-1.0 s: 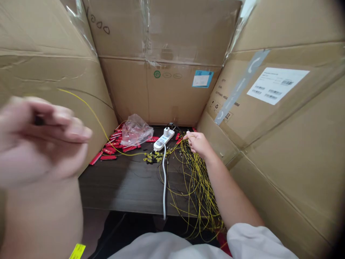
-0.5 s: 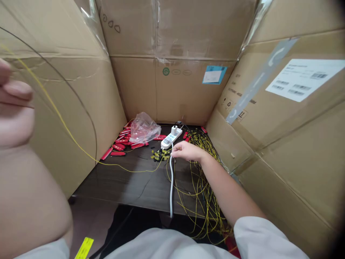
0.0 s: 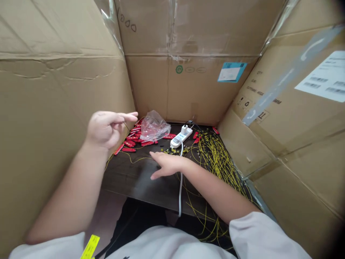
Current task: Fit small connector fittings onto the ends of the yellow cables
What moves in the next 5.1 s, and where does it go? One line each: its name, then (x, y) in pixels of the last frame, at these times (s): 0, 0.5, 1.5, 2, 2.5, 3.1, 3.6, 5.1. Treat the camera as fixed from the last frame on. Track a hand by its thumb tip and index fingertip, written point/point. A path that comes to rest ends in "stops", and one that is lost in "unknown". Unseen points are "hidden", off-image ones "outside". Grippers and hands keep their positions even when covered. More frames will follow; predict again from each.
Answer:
thin yellow cable: hidden (138, 178) (152, 177) (153, 179) (149, 185) (148, 187) (149, 187) (148, 184)
small black connector fitting: hidden (152, 136) (178, 152) (180, 157) (179, 155) (177, 153) (178, 156) (181, 154)
right hand: (152, 179)/(148, 154) (180, 159)/(182, 153) (184, 154)/(182, 147) (182, 158)/(179, 159) (180, 158)/(179, 159) (180, 156)/(178, 153) (180, 157)/(179, 158) (180, 156)/(179, 155)

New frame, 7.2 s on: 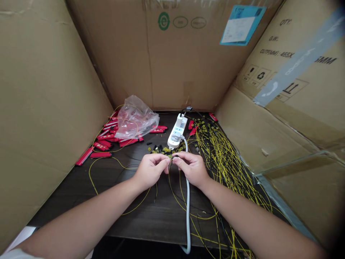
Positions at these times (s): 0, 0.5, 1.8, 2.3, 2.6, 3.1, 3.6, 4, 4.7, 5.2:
left hand: (171, 159)/(170, 169) (171, 159)/(169, 171) (174, 159)/(172, 162) (171, 161)/(172, 165) (171, 161)/(172, 166) (172, 160)/(171, 165) (172, 160)/(171, 163) (172, 159)/(170, 165) stops

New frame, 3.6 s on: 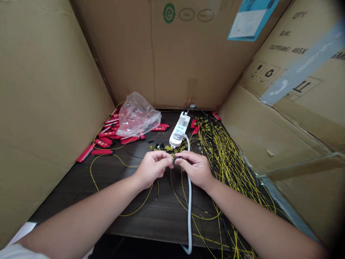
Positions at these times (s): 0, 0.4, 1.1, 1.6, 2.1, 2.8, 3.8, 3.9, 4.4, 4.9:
thin yellow cable: (126, 215) (125, 215) (125, 214) (125, 214) (125, 214) (124, 214) (127, 220) (126, 220) (127, 220) (126, 225)
left hand: (175, 158)/(173, 162) (175, 158)/(172, 164) (176, 159)/(171, 164) (176, 159)/(171, 164) (176, 160)/(172, 165) (176, 162)/(171, 166) (174, 158)/(175, 163) (175, 159)/(174, 164) (176, 157)/(175, 161) (178, 163)/(179, 157)
right hand: (176, 160)/(174, 156) (176, 159)/(174, 156) (175, 160)/(173, 157) (176, 160)/(173, 157) (176, 161)/(173, 157) (176, 161)/(173, 160) (175, 160)/(169, 154) (175, 160)/(170, 153) (178, 158)/(175, 158) (178, 163)/(178, 167)

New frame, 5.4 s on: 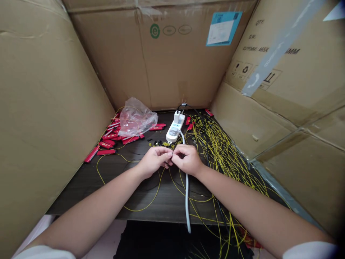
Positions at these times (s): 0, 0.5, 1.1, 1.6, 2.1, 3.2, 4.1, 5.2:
left hand: (176, 154)/(174, 155) (176, 153)/(174, 156) (174, 151)/(173, 156) (171, 150)/(171, 150) (172, 153)/(171, 149) (174, 155)/(174, 150) (173, 156)/(173, 157) (171, 152)/(172, 149)
right hand: (173, 155)/(176, 161) (173, 155)/(177, 161) (173, 155)/(175, 159) (174, 152)/(169, 153) (174, 152)/(174, 157) (175, 154)/(174, 158) (173, 156)/(173, 160) (175, 150)/(172, 153)

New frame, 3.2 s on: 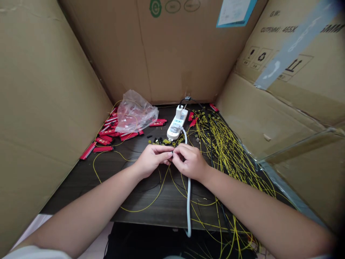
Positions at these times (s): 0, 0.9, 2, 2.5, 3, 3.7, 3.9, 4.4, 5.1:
small black connector fitting: hidden hidden (172, 152) (167, 148) (166, 146) (169, 149) (171, 150) (172, 152) (172, 155)
left hand: (175, 155)/(175, 149) (174, 156)/(174, 157) (172, 152)/(173, 148) (168, 147)/(168, 144) (167, 146)/(167, 143) (169, 150)/(169, 146) (171, 152)/(170, 147) (173, 155)/(173, 150) (173, 154)/(173, 152)
right hand: (176, 154)/(175, 158) (174, 155)/(174, 160) (176, 150)/(173, 152) (176, 150)/(172, 150) (186, 140)/(184, 142) (184, 146)/(180, 141) (177, 155)/(171, 151) (176, 154)/(175, 158) (177, 152)/(177, 157)

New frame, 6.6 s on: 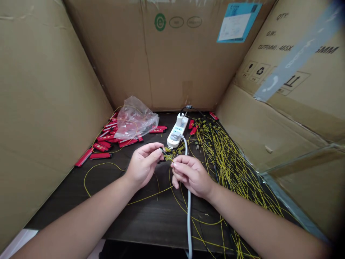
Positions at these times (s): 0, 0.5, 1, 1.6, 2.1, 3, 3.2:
thin yellow cable: (130, 204) (128, 209) (128, 210) (128, 210) (132, 212) (139, 223) (140, 223)
small black connector fitting: (163, 150) (165, 158) hidden hidden hidden hidden hidden
left hand: (163, 151)/(162, 145) (166, 157)/(168, 153) (172, 160)/(173, 159) (172, 161)/(174, 165) (170, 155)/(168, 158) (174, 166)/(174, 171) (173, 168)/(174, 172)
right hand: (173, 164)/(173, 168) (174, 161)/(171, 164) (172, 164)/(169, 168) (171, 166)/(168, 172) (187, 156)/(185, 153) (189, 153)/(188, 156) (190, 154)/(187, 156)

